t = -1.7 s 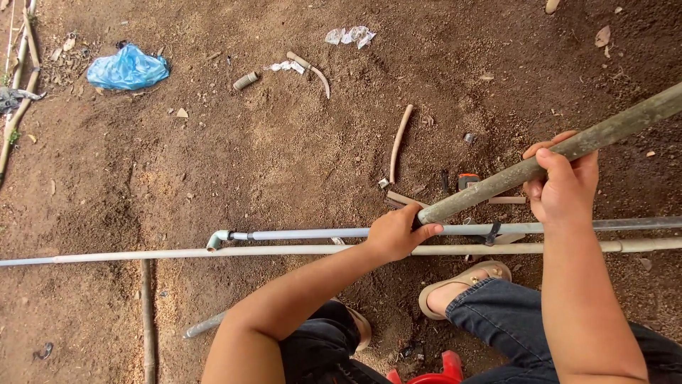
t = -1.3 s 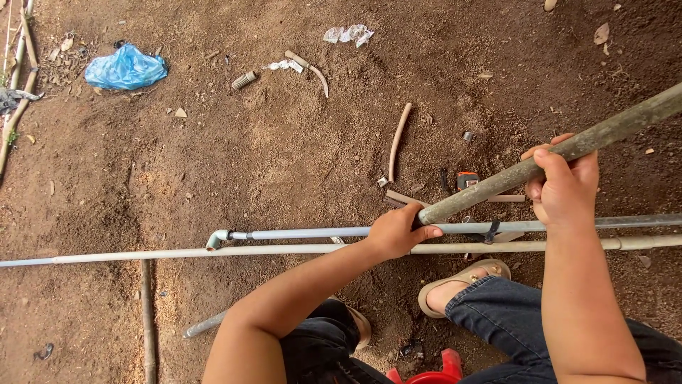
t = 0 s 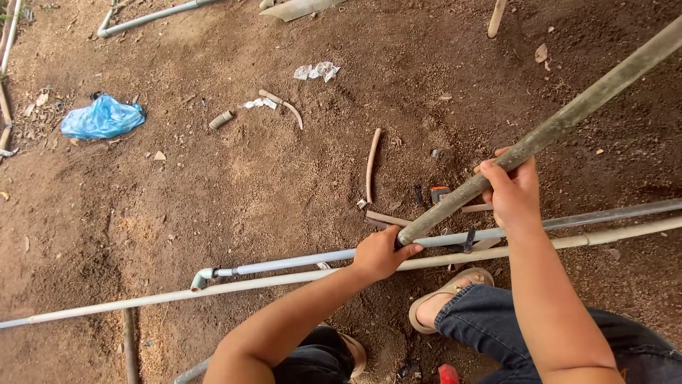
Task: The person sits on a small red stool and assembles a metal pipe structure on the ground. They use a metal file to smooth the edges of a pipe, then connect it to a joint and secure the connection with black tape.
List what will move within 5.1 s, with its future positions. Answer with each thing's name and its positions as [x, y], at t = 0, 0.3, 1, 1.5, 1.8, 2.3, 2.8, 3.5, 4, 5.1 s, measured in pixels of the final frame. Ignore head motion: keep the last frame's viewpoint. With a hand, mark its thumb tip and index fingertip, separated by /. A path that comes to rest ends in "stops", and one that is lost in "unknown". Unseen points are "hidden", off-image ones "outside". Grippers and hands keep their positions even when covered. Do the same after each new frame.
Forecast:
long mossy grey pipe with a dark end: [549, 132] [569, 137] [653, 161] [553, 167] [536, 172] [537, 169] [536, 179] [541, 191] [535, 213] [492, 223]
long dark grey pipe: [196, 371] [194, 372] [214, 319] [248, 293] [258, 298] [279, 282] [243, 323] [267, 281] [265, 257] [307, 258]
left hand: [423, 247]/[401, 246] [422, 252]/[408, 246] [407, 242]/[399, 242] [405, 236]/[391, 233] [401, 245]/[386, 228] [405, 253]/[383, 240] [405, 253]/[384, 246] [416, 251]/[400, 247] [440, 259]/[423, 258] [480, 304]/[478, 284]
right hand: [483, 163]/[499, 155] [540, 142]/[570, 113] [596, 175]/[649, 114] [490, 188]/[481, 182] [479, 189]/[475, 187] [481, 187]/[482, 189] [481, 190]/[478, 198] [499, 204]/[484, 210] [522, 218]/[504, 219] [474, 231]/[474, 226]

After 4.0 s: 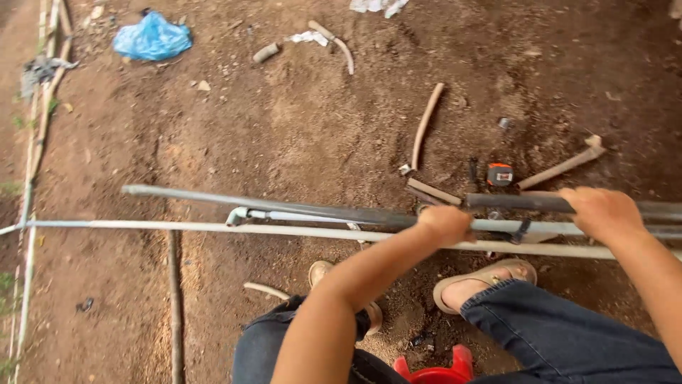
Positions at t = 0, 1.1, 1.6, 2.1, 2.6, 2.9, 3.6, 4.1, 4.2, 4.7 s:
long mossy grey pipe with a dark end: [607, 208] [549, 212] [564, 214] [599, 207] [617, 215] [620, 216] [625, 221] [624, 222] [626, 220] [630, 226]
long dark grey pipe: [293, 209] [334, 214] [326, 213] [330, 204] [329, 201] [328, 207] [327, 207] [326, 208] stops
left hand: [478, 242]/[458, 237] [511, 295]/[515, 273] [486, 246]/[465, 230] [464, 218]/[452, 201] [465, 213]/[453, 200] [462, 218]/[450, 208] [468, 216]/[451, 207] [467, 219]/[449, 208] [470, 223]/[450, 212] [471, 232]/[448, 220]
right hand: [588, 212]/[565, 208] [525, 217]/[526, 210] [514, 222]/[530, 214] [548, 210]/[568, 212] [531, 215]/[551, 205] [529, 219]/[550, 207] [525, 219]/[547, 209] [526, 222]/[547, 211] [525, 223]/[548, 213] [519, 231]/[543, 218]

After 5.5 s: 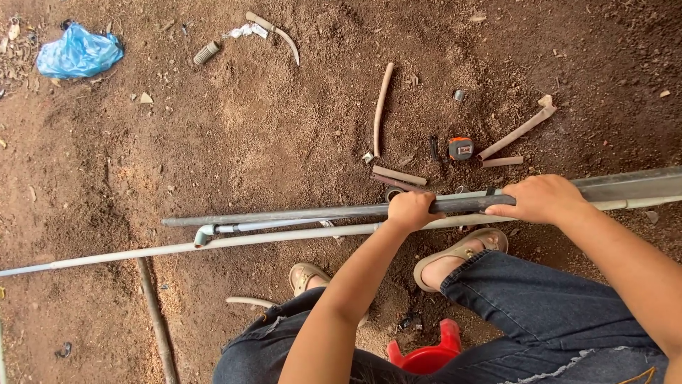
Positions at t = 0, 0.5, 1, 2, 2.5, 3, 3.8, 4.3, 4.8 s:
long mossy grey pipe with a dark end: [588, 191] [589, 191] [613, 189] [617, 186] [616, 183] [618, 183] [619, 176] [617, 174] [607, 174]
short straight beige pipe piece: [400, 175] [400, 175] [400, 175] [426, 182] [424, 175] [430, 172] [419, 174] [418, 179] [394, 187]
left hand: [447, 216]/[428, 209] [443, 225]/[435, 201] [412, 187]/[413, 185] [410, 185]/[416, 176] [422, 180]/[425, 177] [433, 181]/[437, 168] [421, 175]/[428, 165] [434, 183]/[435, 173] [441, 193]/[427, 184]
right hand: [485, 212]/[505, 199] [489, 211]/[507, 200] [511, 185]/[533, 192] [509, 188]/[540, 196] [508, 185]/[535, 194] [517, 181]/[530, 183] [513, 183]/[528, 166] [511, 186]/[526, 170] [505, 188]/[520, 172]

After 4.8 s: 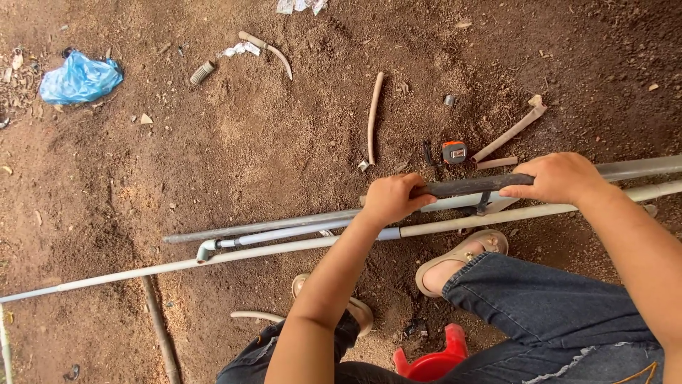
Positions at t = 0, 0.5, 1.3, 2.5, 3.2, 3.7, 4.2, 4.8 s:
long mossy grey pipe with a dark end: [599, 173] [594, 177] [592, 181] [564, 204] [562, 203] [512, 203] [471, 177] [464, 179]
short straight beige pipe piece: [386, 197] [380, 198] [382, 208] [332, 289] [332, 289] [327, 278] [302, 247] [364, 174]
left hand: [435, 199]/[421, 192] [429, 205]/[417, 195] [435, 215]/[417, 208] [633, 321]/[649, 291] [325, 237]/[323, 216] [331, 278]/[325, 273] [304, 260]/[301, 255] [339, 274]/[336, 254]
right hand: [498, 192]/[513, 174] [496, 197]/[509, 178] [493, 208]/[509, 199] [421, 255]/[439, 232] [450, 225]/[469, 212] [443, 246]/[457, 228] [408, 221]/[416, 207] [370, 242]/[366, 230]

